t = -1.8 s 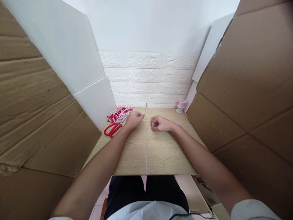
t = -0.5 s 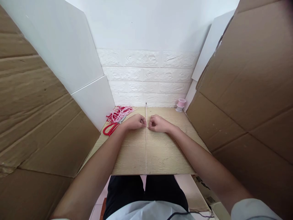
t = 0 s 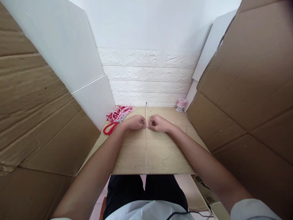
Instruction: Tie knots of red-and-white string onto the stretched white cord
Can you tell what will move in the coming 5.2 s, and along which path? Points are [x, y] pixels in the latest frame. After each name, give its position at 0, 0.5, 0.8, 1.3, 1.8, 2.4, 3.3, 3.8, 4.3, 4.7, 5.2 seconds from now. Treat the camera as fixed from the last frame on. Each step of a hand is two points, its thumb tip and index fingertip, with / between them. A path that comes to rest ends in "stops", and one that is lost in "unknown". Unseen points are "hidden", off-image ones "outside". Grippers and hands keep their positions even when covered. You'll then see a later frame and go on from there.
thin pale string: [147, 127] [145, 122] [143, 120] [138, 118] [137, 118] [139, 118] [147, 127] [147, 126] [145, 123] [143, 122] [142, 126]
left hand: [145, 128]/[145, 128] [142, 117]/[141, 117] [137, 109]/[136, 111] [125, 105]/[126, 106] [117, 106]/[116, 106] [125, 98]/[124, 100] [146, 127]/[145, 126] [145, 127]/[144, 125] [141, 121]/[141, 121] [138, 118]/[137, 119] [135, 127]/[134, 129]

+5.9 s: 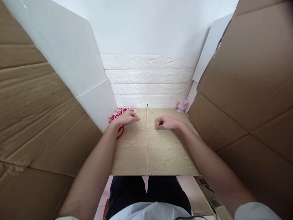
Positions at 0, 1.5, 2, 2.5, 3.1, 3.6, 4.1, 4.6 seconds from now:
left hand: [140, 120]/[137, 122] [142, 129]/[141, 129] [142, 124]/[142, 121] [143, 130]/[143, 127] stops
right hand: [157, 129]/[158, 129] [157, 129]/[158, 129] [152, 128]/[153, 127] [151, 130]/[153, 129] stops

